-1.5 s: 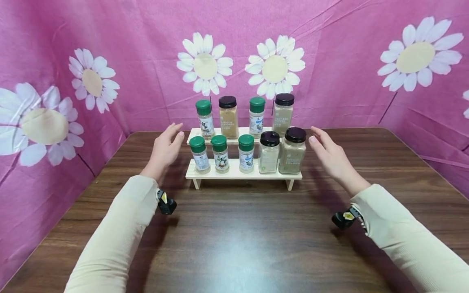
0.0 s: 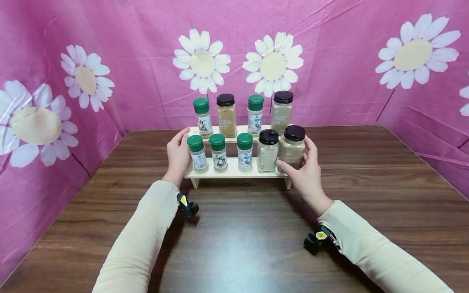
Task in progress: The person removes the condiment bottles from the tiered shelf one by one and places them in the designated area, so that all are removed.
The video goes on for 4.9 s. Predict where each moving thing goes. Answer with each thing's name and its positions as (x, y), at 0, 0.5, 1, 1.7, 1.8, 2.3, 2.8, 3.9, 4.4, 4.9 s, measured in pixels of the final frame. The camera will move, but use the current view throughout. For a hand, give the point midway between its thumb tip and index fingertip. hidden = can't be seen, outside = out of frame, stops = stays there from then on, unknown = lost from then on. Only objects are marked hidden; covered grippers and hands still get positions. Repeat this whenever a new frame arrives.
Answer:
black-lidded square jar of tan spice: (292, 149) (292, 149) (297, 148) (312, 135) (316, 133) (323, 125) (322, 129) (317, 140) stops
right hand: (297, 149) (297, 149) (302, 148) (317, 135) (320, 133) (328, 125) (330, 129) (327, 140) (327, 133) (314, 120)

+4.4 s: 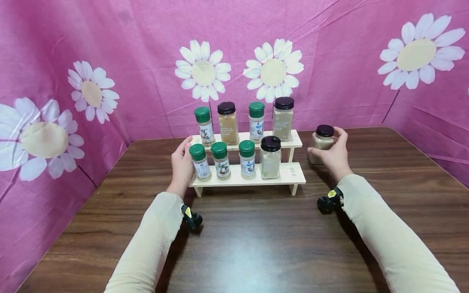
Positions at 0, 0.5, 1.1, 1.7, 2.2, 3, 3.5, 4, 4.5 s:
black-lidded square jar of pale spice: (270, 158) (270, 158) (270, 158) (270, 157) (271, 158) (274, 159) (284, 156) (300, 153) (324, 149)
right hand: (331, 137) (315, 124) (280, 155) (275, 159) (276, 160) (280, 161) (290, 156) (307, 153) (330, 148)

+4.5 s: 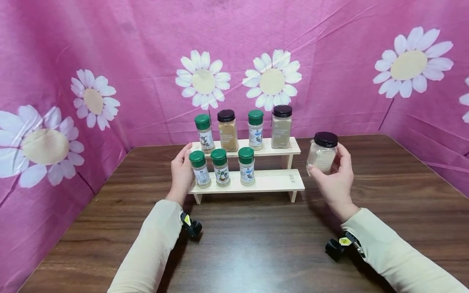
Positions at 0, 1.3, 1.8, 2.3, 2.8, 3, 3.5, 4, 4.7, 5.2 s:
black-lidded square jar of pale spice: (322, 155) (351, 150) (346, 150) (341, 150) stops
right hand: (328, 154) (360, 149) (355, 150) (349, 151) (353, 148) (358, 142) (339, 136) (295, 151) (261, 165) (255, 168)

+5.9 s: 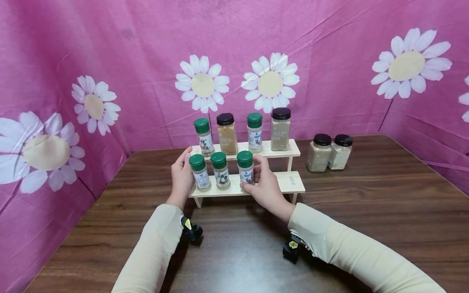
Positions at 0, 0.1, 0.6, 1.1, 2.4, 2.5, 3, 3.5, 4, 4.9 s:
green-capped shaker with blue and white label: (246, 170) (246, 170) (247, 165) (258, 158) (350, 130) (358, 128) (377, 130) (379, 132) (370, 139) (363, 152)
right hand: (251, 172) (251, 172) (252, 168) (264, 159) (359, 130) (366, 128) (383, 130) (383, 133) (376, 142) (370, 156)

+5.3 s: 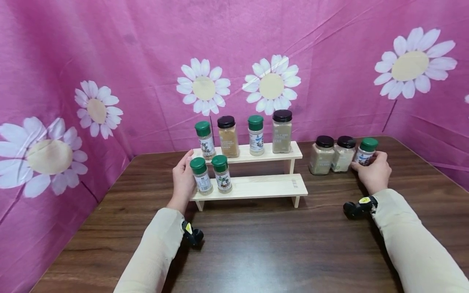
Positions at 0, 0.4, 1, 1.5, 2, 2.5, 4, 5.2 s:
green-capped shaker with dark-patterned label: (222, 174) (222, 174) (222, 174) (222, 174) (222, 174) (222, 174) (222, 174) (243, 151)
right hand: (373, 158) (379, 151) (369, 126) (325, 135) (278, 158) (247, 173) (225, 178) (244, 156)

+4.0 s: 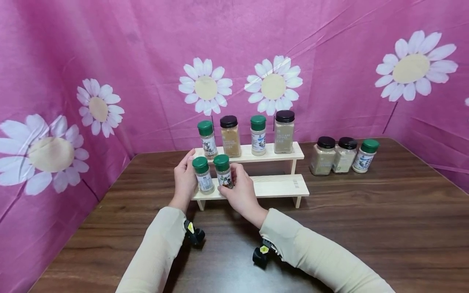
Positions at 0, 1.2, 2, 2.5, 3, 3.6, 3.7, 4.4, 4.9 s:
green-capped shaker with dark-patterned label: (224, 173) (246, 151) (291, 142) (314, 143) (330, 146) (333, 157) (333, 160) (329, 170) (328, 172)
right hand: (227, 178) (247, 156) (296, 145) (320, 147) (336, 149) (341, 161) (340, 164) (335, 174) (335, 176)

